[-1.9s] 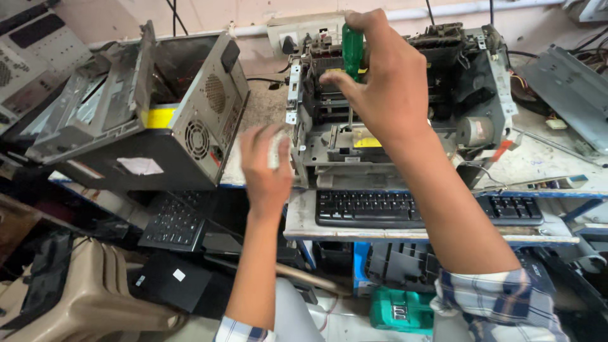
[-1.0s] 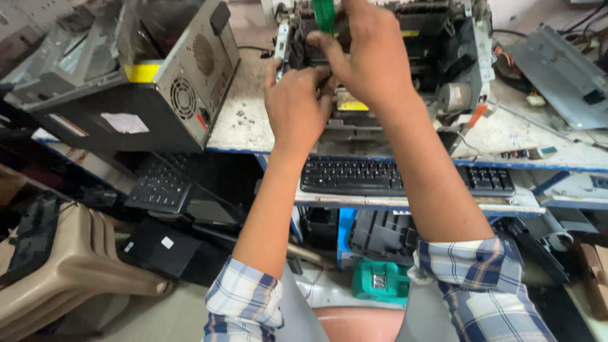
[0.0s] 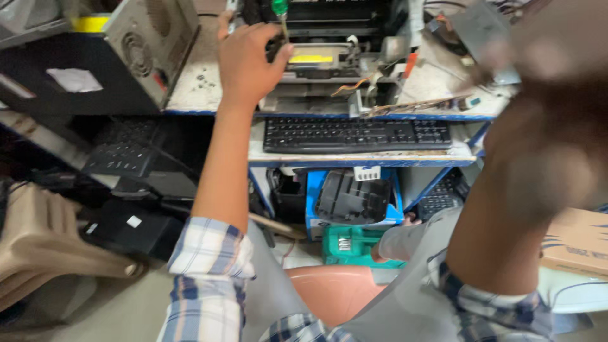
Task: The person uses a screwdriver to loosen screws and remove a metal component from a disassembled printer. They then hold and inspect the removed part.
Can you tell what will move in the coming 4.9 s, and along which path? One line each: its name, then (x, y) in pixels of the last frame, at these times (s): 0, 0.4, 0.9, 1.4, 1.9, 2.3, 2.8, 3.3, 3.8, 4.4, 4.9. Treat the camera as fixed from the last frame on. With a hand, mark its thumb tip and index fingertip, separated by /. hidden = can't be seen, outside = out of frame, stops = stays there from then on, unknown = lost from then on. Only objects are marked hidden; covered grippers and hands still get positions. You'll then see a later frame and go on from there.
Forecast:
green-handled screwdriver: (280, 10) (279, 27) (272, 16) (275, 13) (277, 10) outside outside outside stops
left hand: (292, 47)/(282, 36) (276, 56)/(271, 47) (281, 61)/(275, 54) (288, 40)/(275, 27) (286, 41)/(279, 39) (286, 38)/(284, 40) (283, 36)/(283, 33) (281, 38)/(281, 38) (283, 38)/(282, 37) (281, 38)/(282, 36) (278, 40)/(279, 40)
right hand: (432, 44)/(446, 43) (522, 194)/(543, 186) (521, 255)/(542, 244) (475, 165)/(501, 151) (323, 8)/outside outside outside outside outside outside outside

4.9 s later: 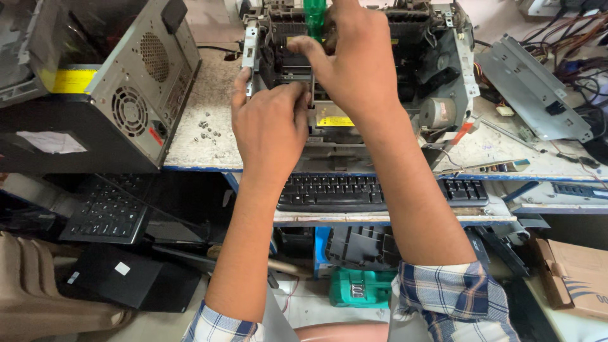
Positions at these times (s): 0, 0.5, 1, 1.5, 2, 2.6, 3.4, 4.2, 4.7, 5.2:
green-handled screwdriver: (314, 38) (319, 34) (321, 25) (310, 22) (310, 46) (318, 23) (309, 42) (311, 33) (314, 36) (316, 38)
left hand: (302, 95)/(303, 95) (294, 109)/(305, 95) (303, 101)/(306, 97) (307, 102)/(303, 109) (309, 97)/(305, 102) (306, 101)/(306, 104) (310, 96)/(305, 99) (312, 98)/(303, 109) (308, 101)/(302, 109) (306, 107)/(297, 114)
right hand: (290, 40)/(322, 12) (289, 50)/outside (300, 39)/outside outside outside outside outside outside outside outside

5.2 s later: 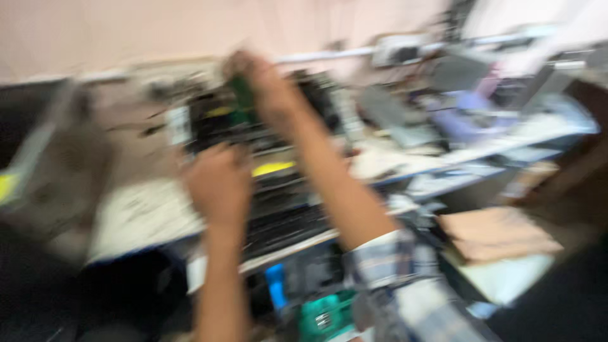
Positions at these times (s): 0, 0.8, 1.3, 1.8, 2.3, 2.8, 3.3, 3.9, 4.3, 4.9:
green-handled screwdriver: (243, 101) (211, 118) (236, 108) (227, 110) (229, 110) (233, 107) (227, 105) (226, 107) (227, 112) (339, 95)
left hand: (247, 153)/(241, 161) (233, 153)/(223, 163) (248, 148)/(242, 155) (245, 148)/(239, 157) (246, 147)/(240, 156) (247, 144)/(241, 151) (243, 139)/(238, 144) (246, 142)/(237, 144) (246, 145)/(233, 150) (268, 143)/(240, 149)
right hand: (244, 54)/(237, 71) (196, 78)/(183, 77) (224, 65)/(219, 53) (203, 68)/(206, 58) (208, 65)/(211, 62) (211, 65)/(224, 63) (217, 64)/(228, 63) (214, 70)/(221, 71) (211, 69)/(217, 67) (386, 58)/(384, 69)

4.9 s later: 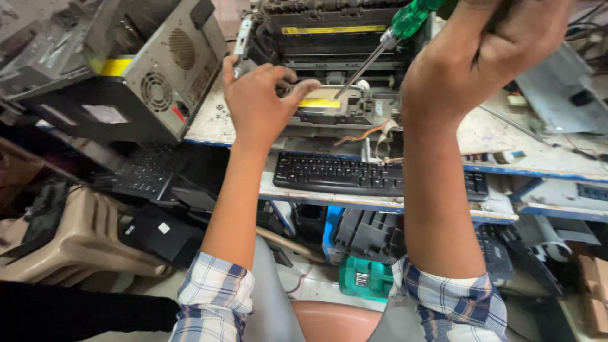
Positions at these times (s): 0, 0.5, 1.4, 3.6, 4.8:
green-handled screwdriver: (401, 28) (433, 37) hidden hidden (309, 23)
left hand: (319, 84)/(291, 84) (300, 78)/(289, 84) (293, 88)/(283, 91) (301, 82)/(300, 91) (265, 99)/(274, 70)
right hand: outside outside (443, 29)/(435, 10) (395, 57)/(395, 46) outside

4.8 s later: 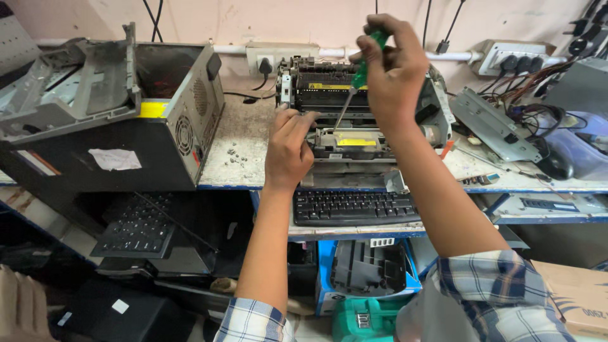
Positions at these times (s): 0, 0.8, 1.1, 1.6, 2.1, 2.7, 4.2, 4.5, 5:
green-handled screwdriver: (360, 78) (343, 81) (348, 80) (345, 79) (347, 78) (338, 80) (348, 81) (347, 83) (344, 84)
right hand: (362, 39)/(371, 21) (333, 73)/(339, 29) (337, 72)/(346, 31) (333, 72)/(346, 33) (331, 74)/(348, 33) (327, 85)/(335, 36) (326, 80)/(352, 54) (326, 79)/(353, 67) (322, 84)/(352, 68)

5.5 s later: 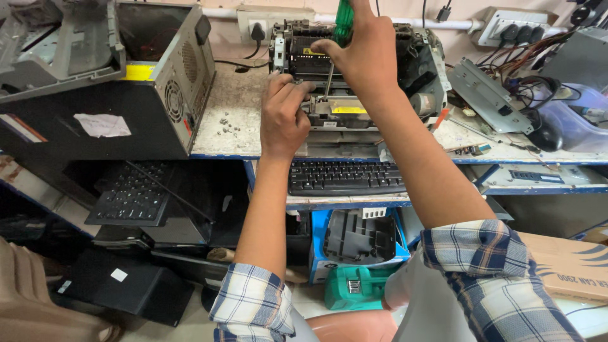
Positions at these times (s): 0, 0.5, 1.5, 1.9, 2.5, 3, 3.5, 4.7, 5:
green-handled screwdriver: (339, 40) (335, 40) (337, 44) (336, 44) (346, 42) (345, 46) (341, 39) (331, 49) (334, 45)
right hand: (314, 45)/outside (318, 45)/outside (310, 43)/outside (312, 44)/outside (319, 45)/outside (318, 43)/outside (320, 46)/outside (333, 0)/outside outside

